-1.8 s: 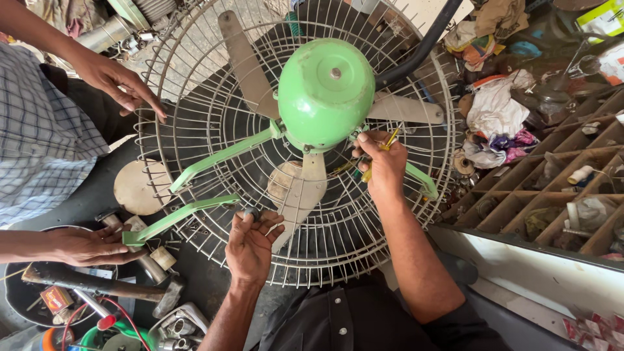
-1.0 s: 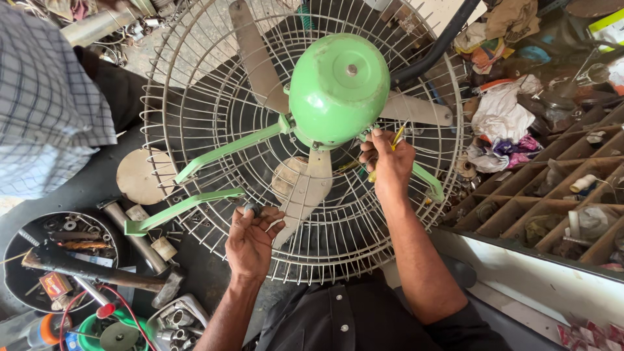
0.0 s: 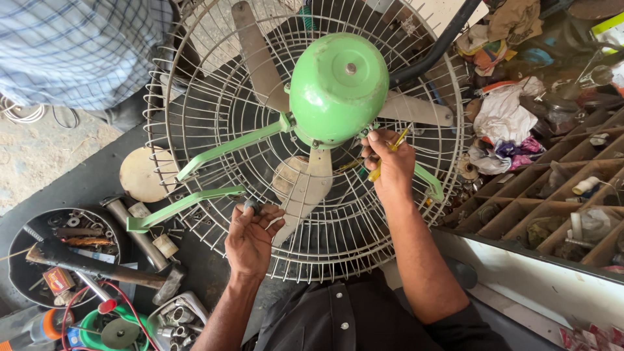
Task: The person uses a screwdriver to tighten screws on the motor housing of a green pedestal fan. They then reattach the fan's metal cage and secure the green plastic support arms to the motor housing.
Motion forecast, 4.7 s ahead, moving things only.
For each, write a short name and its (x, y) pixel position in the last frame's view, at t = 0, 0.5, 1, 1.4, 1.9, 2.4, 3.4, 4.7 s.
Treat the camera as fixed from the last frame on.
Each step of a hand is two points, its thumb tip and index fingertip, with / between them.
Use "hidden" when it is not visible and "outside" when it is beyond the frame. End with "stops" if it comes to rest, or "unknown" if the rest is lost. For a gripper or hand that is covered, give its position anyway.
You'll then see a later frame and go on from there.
yellow screwdriver: (389, 153) (394, 149) (391, 145) (386, 155) (389, 154) (396, 153) (344, 188) (348, 215)
small dark round washer: (252, 207) (249, 209) (226, 211) (222, 248) (218, 280) (222, 270) hidden (226, 265)
green support arm: (422, 173) (423, 174) (423, 177) (423, 177) (426, 179) (377, 129) (412, 159) (412, 159)
left hand: (247, 211)/(253, 214) (244, 212)/(251, 215) (222, 216)/(227, 215) (169, 275)/(173, 279) (220, 277)/(222, 283) (224, 269)/(226, 275) (238, 267)/(234, 263) (189, 220)/(182, 219)
right hand: (371, 134)/(371, 135) (370, 133)/(373, 134) (377, 129)/(374, 138) (386, 122)/(378, 129) (388, 126)/(382, 128) (393, 125)/(388, 133) (324, 195)/(324, 194) (328, 216)/(332, 210)

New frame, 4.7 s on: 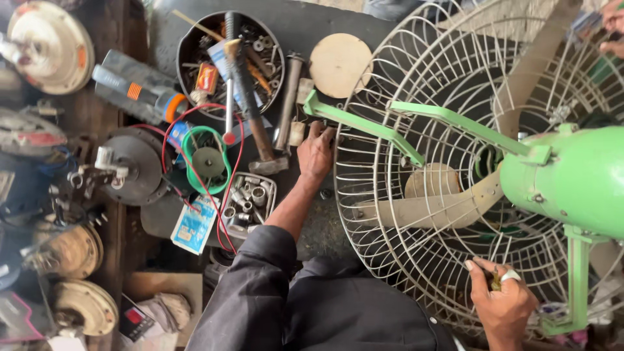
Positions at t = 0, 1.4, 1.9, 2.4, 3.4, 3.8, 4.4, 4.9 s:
yellow screwdriver: (496, 281) (500, 297) (507, 310) outside outside outside (621, 285) (602, 281)
small metal screw: hidden hidden (477, 294) (559, 315) outside outside (614, 243) hidden
green support arm: (578, 278) (578, 278) (578, 278) (578, 278) (578, 278) (578, 278) (578, 278) (586, 305)
left hand: (340, 138)/(336, 131) (329, 152)/(334, 152) (482, 296)/(488, 290) (562, 313)/(546, 313) (335, 145)/(325, 147) (319, 136)/(316, 126) (483, 186)/(482, 179) (552, 230)/(543, 219)
right hand: (474, 261)/(481, 260) (468, 274)/(471, 270) (489, 292)/(483, 287) (558, 320)/(564, 318) (618, 257)/outside (620, 255)/outside (611, 251)/(608, 250) outside/(603, 249)

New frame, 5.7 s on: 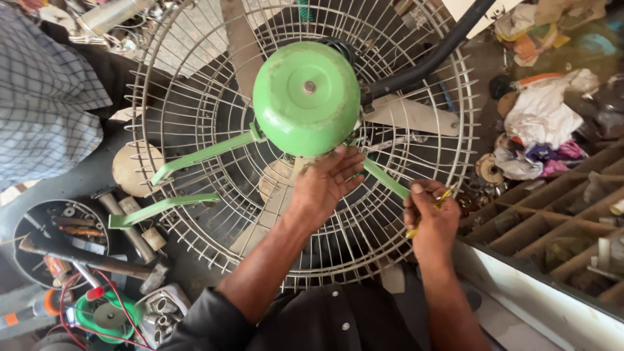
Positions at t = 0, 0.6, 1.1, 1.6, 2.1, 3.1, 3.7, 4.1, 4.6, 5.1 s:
yellow screwdriver: (432, 210) (366, 181) (375, 160) (370, 161) (373, 185) (405, 231) (403, 193) (391, 171) (386, 164) (381, 162)
small dark round washer: (205, 266) (205, 266) (205, 266) (175, 287) (337, 190) (363, 224) (359, 182) (351, 159) (350, 155) (344, 150)
green support arm: (387, 180) (362, 166) (339, 153) (375, 186) (418, 224) (395, 196) stops
left hand: (345, 153)/(350, 155) (248, 200)/(249, 194) (220, 275)/(199, 268) (187, 276)/(164, 277) (342, 195)/(330, 173) (368, 229)/(364, 209) (362, 195)/(353, 184) (349, 170)/(343, 162) (341, 163)/(343, 155) (338, 159)/(335, 153)
right hand: (415, 187)/(414, 187) (349, 149)/(342, 154) (347, 144)/(347, 145) (340, 149)/(346, 149) (346, 174)/(350, 170) (375, 222)/(381, 221) (369, 183)/(374, 178) (359, 159)/(364, 151) (357, 154)/(360, 146) (355, 151)/(358, 144)

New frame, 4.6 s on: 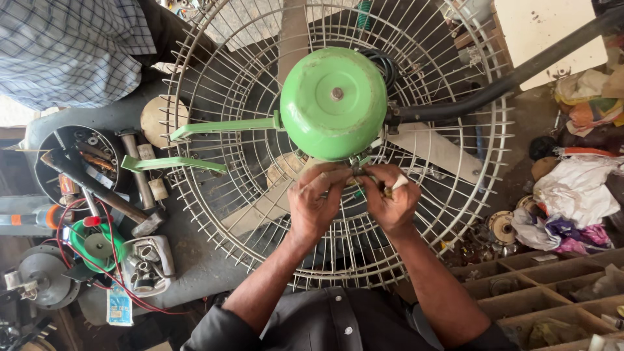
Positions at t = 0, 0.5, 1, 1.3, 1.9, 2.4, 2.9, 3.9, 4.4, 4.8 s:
yellow screwdriver: (388, 191) (384, 187) (385, 187) (384, 213) (361, 201) (365, 208) (360, 193) (357, 193) (359, 195) (360, 188)
left hand: (344, 177)/(348, 169) (343, 171)/(342, 164) (341, 165)/(348, 166) (341, 164)/(349, 167) (343, 165)/(353, 163) (343, 164)/(350, 164) (343, 163)/(350, 165) (340, 166)/(347, 163) (339, 163)/(346, 162) (316, 118)/(286, 90)
right hand: (363, 173)/(368, 166) (362, 169)/(367, 163) (364, 171)/(379, 163) (369, 221)/(379, 199) (357, 208)/(364, 195) (358, 207)/(367, 194) (359, 202)/(364, 194) (353, 201)/(359, 198) (351, 201)/(358, 197) (354, 199)/(361, 192)

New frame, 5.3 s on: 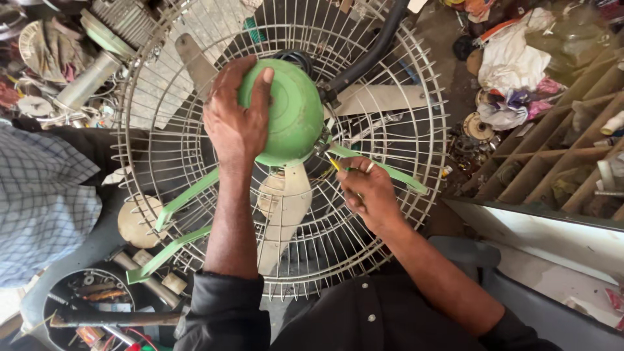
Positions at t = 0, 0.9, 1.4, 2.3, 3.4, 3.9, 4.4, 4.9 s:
left hand: (264, 69)/(251, 59) (261, 65)/(251, 59) (262, 65)/(252, 59) (320, 166)/(313, 118) (321, 156)/(311, 112) (320, 153)/(310, 111) (319, 152)/(306, 111) (325, 148)/(307, 112)

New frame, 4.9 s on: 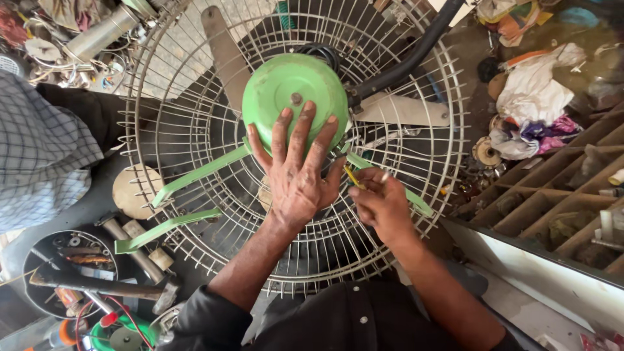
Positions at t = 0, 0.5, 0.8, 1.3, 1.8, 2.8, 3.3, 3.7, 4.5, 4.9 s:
yellow screwdriver: (355, 179) (351, 177) (354, 177) (360, 191) (356, 182) (358, 186) (351, 176) (350, 178) (233, 303) (203, 316)
green support arm: (394, 182) (394, 182) (394, 182) (394, 182) (394, 182) (394, 182) (394, 182) (394, 182) (360, 159) (351, 170)
left hand: (345, 159)/(335, 121) (345, 159)/(341, 128) (347, 158)/(342, 128) (347, 159)/(342, 129) (347, 157)/(341, 130) (345, 158)/(340, 132) (345, 159)/(339, 133) (349, 164)/(340, 135) (231, 296)/(241, 287) (217, 312)/(205, 306)
right hand: (356, 188)/(355, 183) (358, 184)/(354, 181) (357, 183)/(357, 182) (362, 183)/(359, 189) (359, 185)/(357, 188) (361, 183)/(357, 185) (353, 185)/(353, 172) (359, 179)/(348, 171) (362, 178)/(375, 160) (351, 193)/(357, 185)

